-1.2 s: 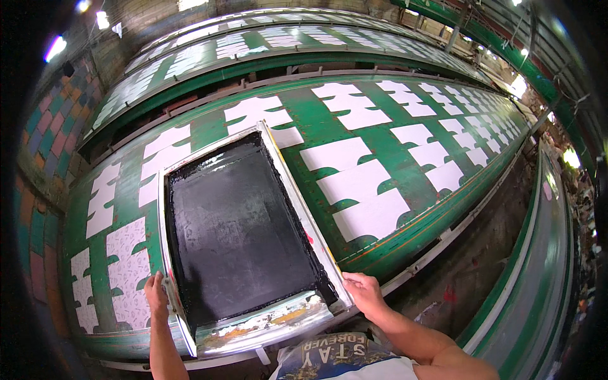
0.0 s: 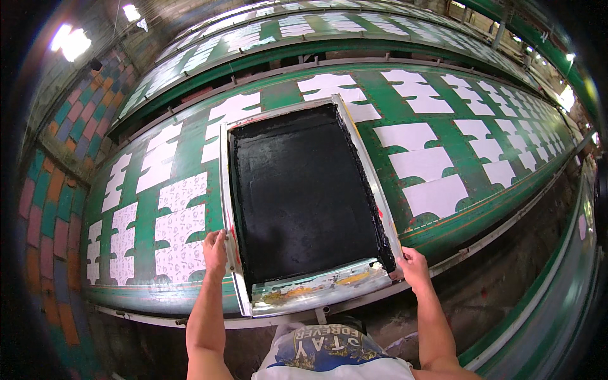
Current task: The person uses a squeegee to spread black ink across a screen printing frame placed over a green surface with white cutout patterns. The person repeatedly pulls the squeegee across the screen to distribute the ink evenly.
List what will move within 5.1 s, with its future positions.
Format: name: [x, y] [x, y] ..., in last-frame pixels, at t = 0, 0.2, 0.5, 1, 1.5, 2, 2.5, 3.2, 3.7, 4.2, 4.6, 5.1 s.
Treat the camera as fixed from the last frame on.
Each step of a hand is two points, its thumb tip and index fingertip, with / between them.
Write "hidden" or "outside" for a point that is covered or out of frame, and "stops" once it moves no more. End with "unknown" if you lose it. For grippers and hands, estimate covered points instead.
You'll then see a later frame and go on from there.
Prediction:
metal screen printing frame with black ink: [306, 201] [307, 201] [303, 204] [291, 200] stops
long metal squeegee: [321, 289] [321, 289] [321, 289] [322, 282] [326, 273] [299, 164] [290, 135] [304, 208] [318, 284] [313, 292] [257, 336] [192, 343]
left hand: [222, 231]/[225, 234] [225, 231]/[226, 234] [234, 231]/[232, 235] [240, 228]/[234, 232] [238, 229]/[235, 232] [232, 235]/[231, 239] [231, 238]/[230, 242] [224, 232]/[226, 239] [253, 271]/[247, 264] [273, 360]/[274, 352] [189, 348]/[184, 347] [162, 349]/[158, 349]
right hand: [398, 256]/[400, 249] [394, 261]/[400, 249] [345, 301]/[338, 285] [341, 289]/[330, 282] [331, 279]/[327, 272] [306, 169]/[304, 163] [301, 134]/[295, 135] [316, 205]/[308, 205] [334, 282]/[322, 275] [347, 298]/[332, 281] [253, 298]/[236, 292] [133, 263]/[120, 259]

